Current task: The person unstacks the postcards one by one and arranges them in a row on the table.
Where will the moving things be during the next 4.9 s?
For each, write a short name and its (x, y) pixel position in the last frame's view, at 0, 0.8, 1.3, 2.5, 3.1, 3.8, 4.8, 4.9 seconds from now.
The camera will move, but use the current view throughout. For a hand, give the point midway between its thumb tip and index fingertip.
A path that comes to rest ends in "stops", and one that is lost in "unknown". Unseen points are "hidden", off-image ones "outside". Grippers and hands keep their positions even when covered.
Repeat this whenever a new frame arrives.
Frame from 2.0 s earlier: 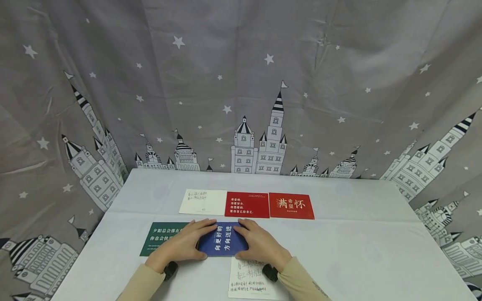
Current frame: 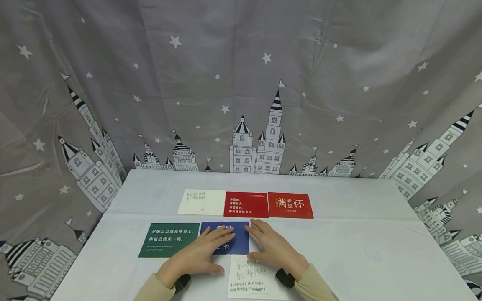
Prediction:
white handwritten postcard: (258, 276) (258, 276) (258, 276) (257, 281) (257, 286) (257, 282) (263, 263) (264, 261)
left hand: (221, 252) (236, 274) (244, 282) (246, 285) (248, 289) (246, 286) (243, 265) (244, 263)
right hand: (237, 240) (247, 253) (250, 271) (249, 286) (249, 290) (250, 288) (262, 265) (264, 263)

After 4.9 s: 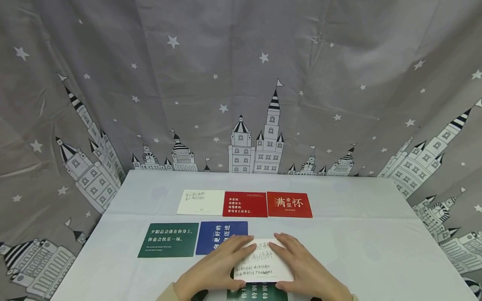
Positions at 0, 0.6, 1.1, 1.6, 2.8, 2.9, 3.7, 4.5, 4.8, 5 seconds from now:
white handwritten postcard: (263, 260) (270, 254) (272, 248) (275, 243) (276, 238) stops
left hand: (243, 262) (247, 256) (251, 250) (254, 245) (257, 239) (257, 239) unknown
right hand: (263, 262) (269, 255) (272, 249) unknown

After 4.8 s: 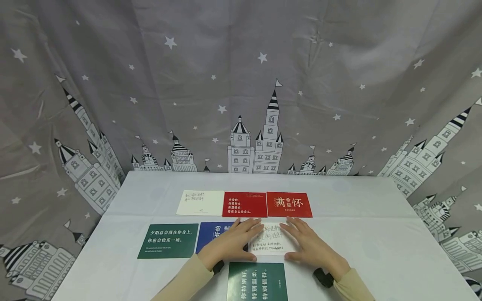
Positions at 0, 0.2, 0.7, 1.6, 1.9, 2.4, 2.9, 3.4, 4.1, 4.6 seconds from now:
green postcard with three text lines: (257, 283) (257, 283) (257, 283) (257, 283) (257, 283) (257, 283) (257, 284) (258, 284) (266, 277) (273, 271)
left hand: (251, 242) (247, 247) (236, 267) (237, 286) (237, 287) (237, 288) (238, 288) (239, 288) (247, 279) (248, 271)
right hand: (273, 240) (270, 242) (263, 257) (252, 291) (251, 291) (251, 292) (251, 291) (252, 289) (259, 283) (267, 275)

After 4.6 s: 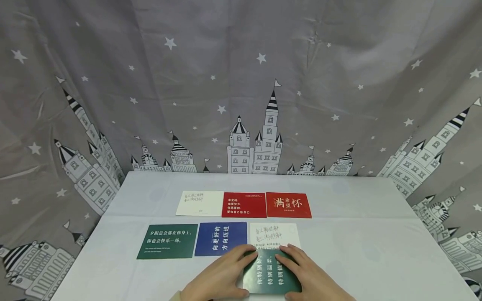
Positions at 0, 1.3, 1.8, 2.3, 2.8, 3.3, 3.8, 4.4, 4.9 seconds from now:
green postcard with three text lines: (272, 272) (295, 254) (306, 251) (312, 247) (319, 244) (325, 241) (328, 240) stops
left hand: (247, 272) (269, 253) (280, 250) (287, 247) (295, 244) (300, 241) (303, 240) stops
right hand: (266, 275) (292, 257) (302, 254) (309, 251) (315, 247) (321, 244) (324, 243) stops

